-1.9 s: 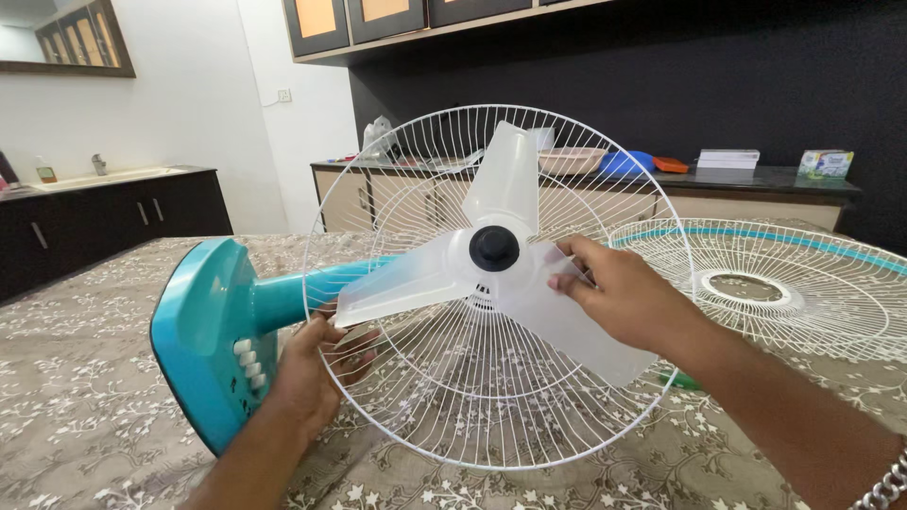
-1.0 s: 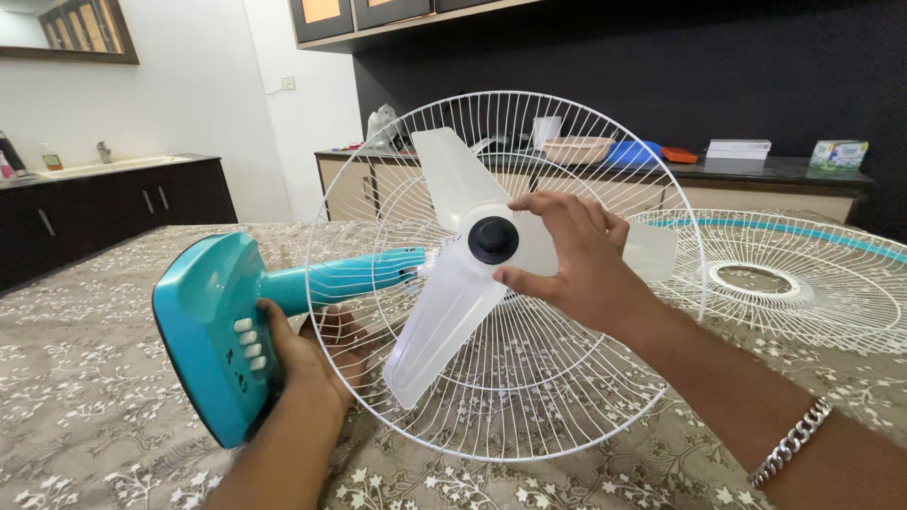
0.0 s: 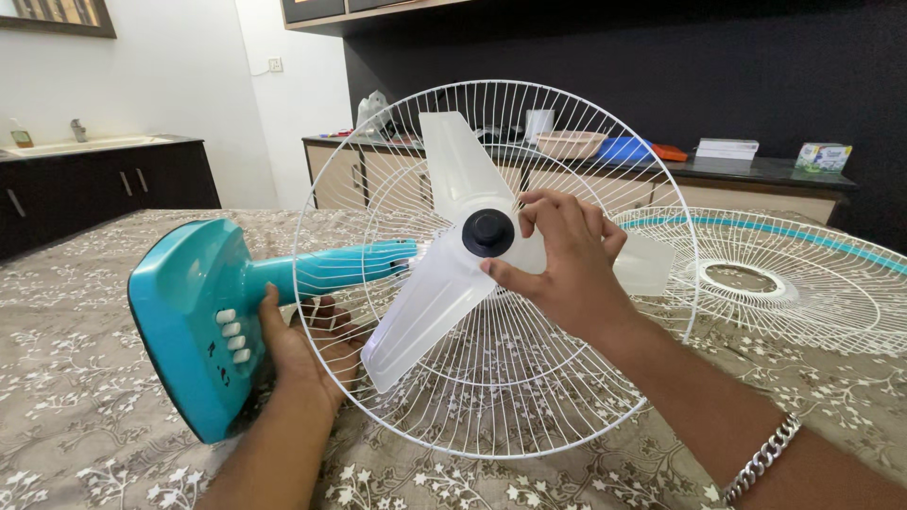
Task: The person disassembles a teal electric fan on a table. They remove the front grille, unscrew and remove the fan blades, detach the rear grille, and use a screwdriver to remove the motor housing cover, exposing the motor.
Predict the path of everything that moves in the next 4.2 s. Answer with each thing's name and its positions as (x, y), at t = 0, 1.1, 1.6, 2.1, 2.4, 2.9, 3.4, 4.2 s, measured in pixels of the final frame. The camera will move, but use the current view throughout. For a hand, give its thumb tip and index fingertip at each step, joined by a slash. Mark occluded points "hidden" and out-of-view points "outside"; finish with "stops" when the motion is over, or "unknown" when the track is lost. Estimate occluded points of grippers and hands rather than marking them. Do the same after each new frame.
black blade cap: (488, 232) (491, 232) (491, 228) (573, 177) (750, 153) (818, 282) (758, 310) (758, 310)
white front grille with teal rim: (751, 279) (751, 279) (751, 279) (751, 279) (751, 279) (751, 279) (751, 279) (778, 288)
left hand: (265, 289)/(327, 303) (276, 290)/(331, 303) (276, 285)/(331, 297) (274, 286)/(288, 293) (277, 280)/(286, 293) (354, 262)/(319, 265) (504, 240)/(454, 233) (501, 224)/(474, 245)
right hand: (483, 274)/(519, 233) (483, 269)/(522, 210) (479, 254)/(496, 214) (562, 198)/(571, 164) (731, 197)/(733, 158) (812, 310)/(797, 275) (795, 318)/(796, 318) (759, 321)/(776, 323)

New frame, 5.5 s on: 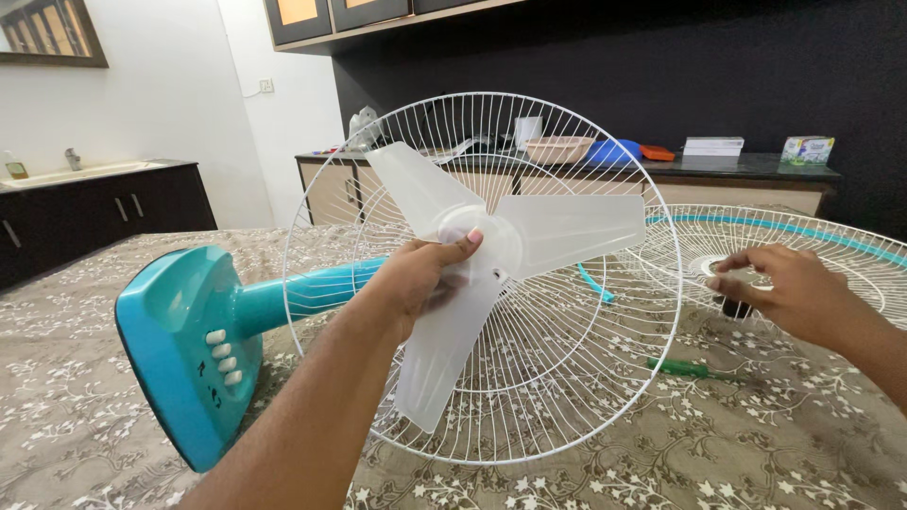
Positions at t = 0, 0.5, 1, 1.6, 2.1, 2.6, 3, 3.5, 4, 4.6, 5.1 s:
teal table fan with rear grille: (340, 283) (340, 283) (340, 283) (340, 283) (340, 283) (351, 279) (354, 279) (315, 296) (315, 296) (351, 277) (354, 267)
translucent white fan blade: (478, 244) (473, 243) (468, 237) (787, 40) (798, 240) (773, 270) (767, 276) stops
white front grille with teal rim: (751, 266) (736, 276) stops
left hand: (477, 234)/(466, 257) (476, 236)/(465, 253) (463, 219)/(451, 224) (302, 209)/(284, 201) (325, 288)/(293, 274) (320, 299)/(311, 300) (311, 301)/(301, 305) (427, 298)/(397, 247) (342, 294)/(289, 268) (286, 287)/(331, 299) (280, 281)/(335, 294)
right hand: (712, 289)/(729, 277) (616, 284)/(639, 187) (587, 309)/(589, 208) (795, 159)/(849, 109) (805, 264)/(811, 271) (779, 300)/(843, 256) (670, 253)/(712, 250) (500, 273)/(511, 248) (633, 237)/(703, 207) (662, 256)/(621, 266) (687, 250)/(634, 255)

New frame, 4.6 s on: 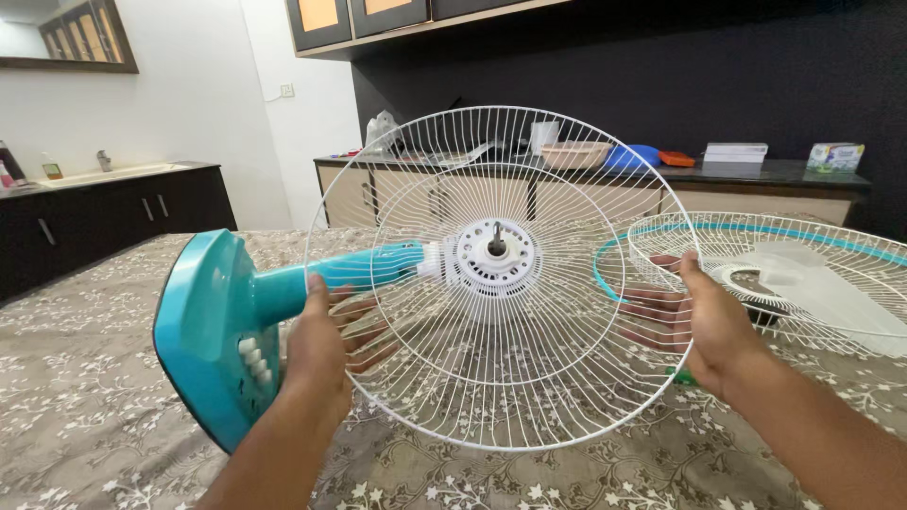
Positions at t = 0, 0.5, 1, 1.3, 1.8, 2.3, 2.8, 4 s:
teal table fan with rear grille: (376, 266) (378, 257) (399, 263) (376, 268) (375, 269) (375, 271) (376, 276) (376, 281)
white plastic grille lock nut: (496, 249) (496, 249) (496, 249) (496, 249) (515, 241) (516, 241) (510, 252) (507, 255)
left hand: (311, 276)/(353, 289) (305, 270)/(357, 284) (434, 283)/(386, 223) (516, 290)/(486, 227) (524, 242)/(516, 232) (526, 246)/(520, 236) (515, 249)/(514, 238) (526, 265)/(508, 246)
right hand: (693, 253)/(648, 262) (720, 246)/(663, 252) (712, 251)/(665, 254) (712, 254)/(672, 258) (712, 245)/(673, 267) (625, 230)/(646, 198) (509, 243)/(510, 231) (506, 237)/(504, 225)

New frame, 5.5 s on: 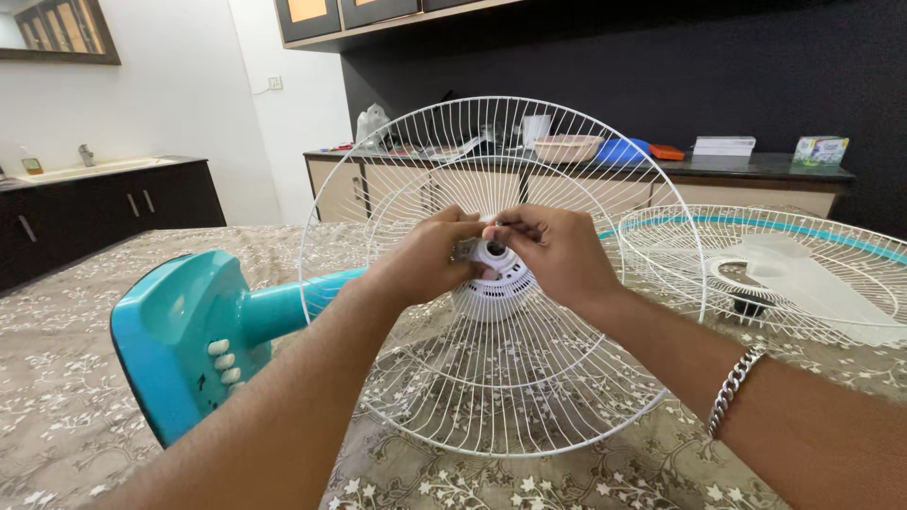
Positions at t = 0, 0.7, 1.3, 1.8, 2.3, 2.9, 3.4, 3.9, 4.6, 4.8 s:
teal table fan with rear grille: (340, 290) (354, 289) (362, 289) (364, 289) (363, 288) (370, 285) (372, 288) (370, 288) (344, 291) (360, 288)
left hand: (488, 280)/(491, 231) (507, 277)/(483, 238) (511, 274)/(479, 249) (513, 270)/(486, 207) (512, 267)/(486, 213) (507, 240)/(491, 229) (518, 269)/(498, 239) (501, 274)/(504, 208) (506, 284)/(494, 196) (510, 281)/(488, 197)

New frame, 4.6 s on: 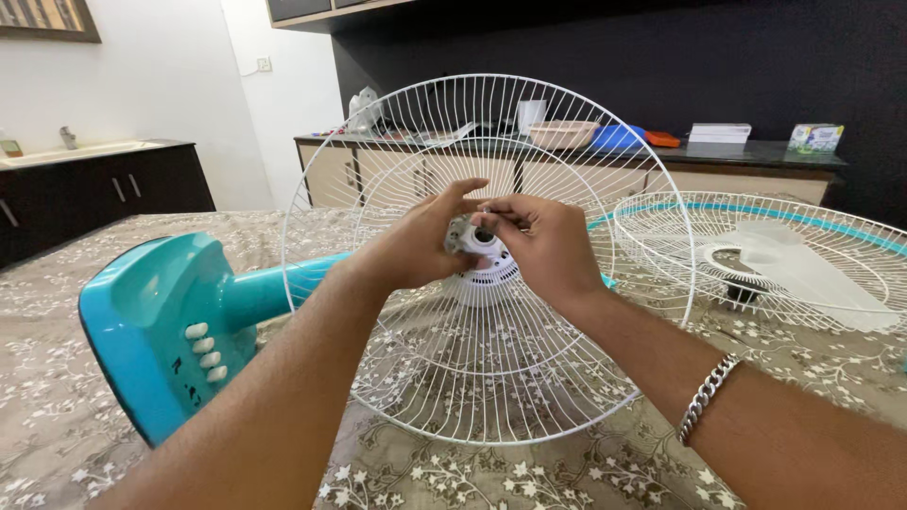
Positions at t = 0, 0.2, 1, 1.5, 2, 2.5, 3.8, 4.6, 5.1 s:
teal table fan with rear grille: (326, 275) (343, 272) (331, 280) (345, 278) (351, 277) (350, 273) stops
left hand: (496, 269)/(485, 176) (500, 266)/(479, 178) (493, 264)/(491, 191) (503, 266)/(491, 186) (494, 225)/(475, 195) (496, 263)/(483, 193) (506, 235)/(487, 192) (489, 263)/(455, 210) (514, 250)/(496, 177)

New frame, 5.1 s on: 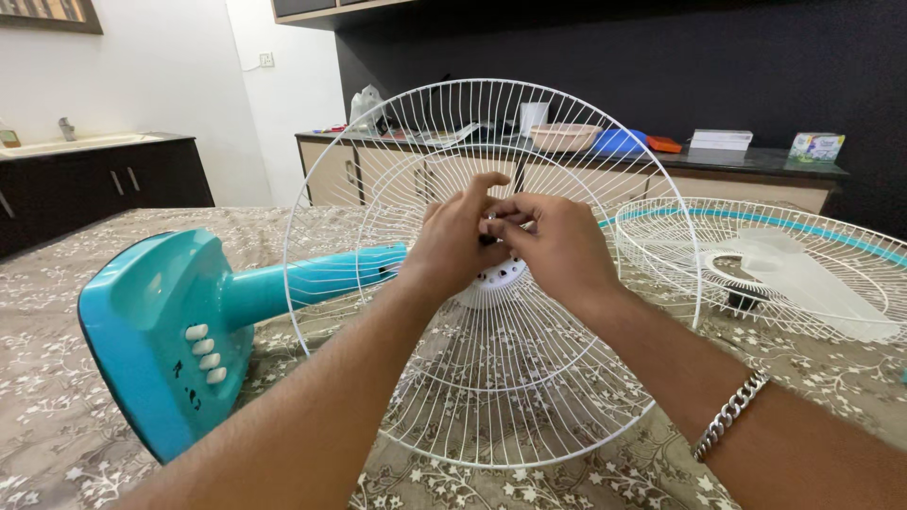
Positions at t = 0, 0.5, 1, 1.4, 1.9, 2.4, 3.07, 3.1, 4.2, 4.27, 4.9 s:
teal table fan with rear grille: (357, 268) (355, 270) (334, 275) (324, 278) (358, 270) (327, 273) (324, 274) (323, 274) (351, 270) (352, 270) (340, 269)
left hand: (520, 253)/(504, 180) (505, 274)/(483, 218) (474, 282)/(475, 223) (500, 279)/(493, 212) (526, 231)/(529, 204) (490, 277)/(492, 216) (494, 283)/(465, 231) (492, 281)/(468, 213) (501, 275)/(502, 179) (506, 274)/(501, 173) (505, 271)/(502, 163)

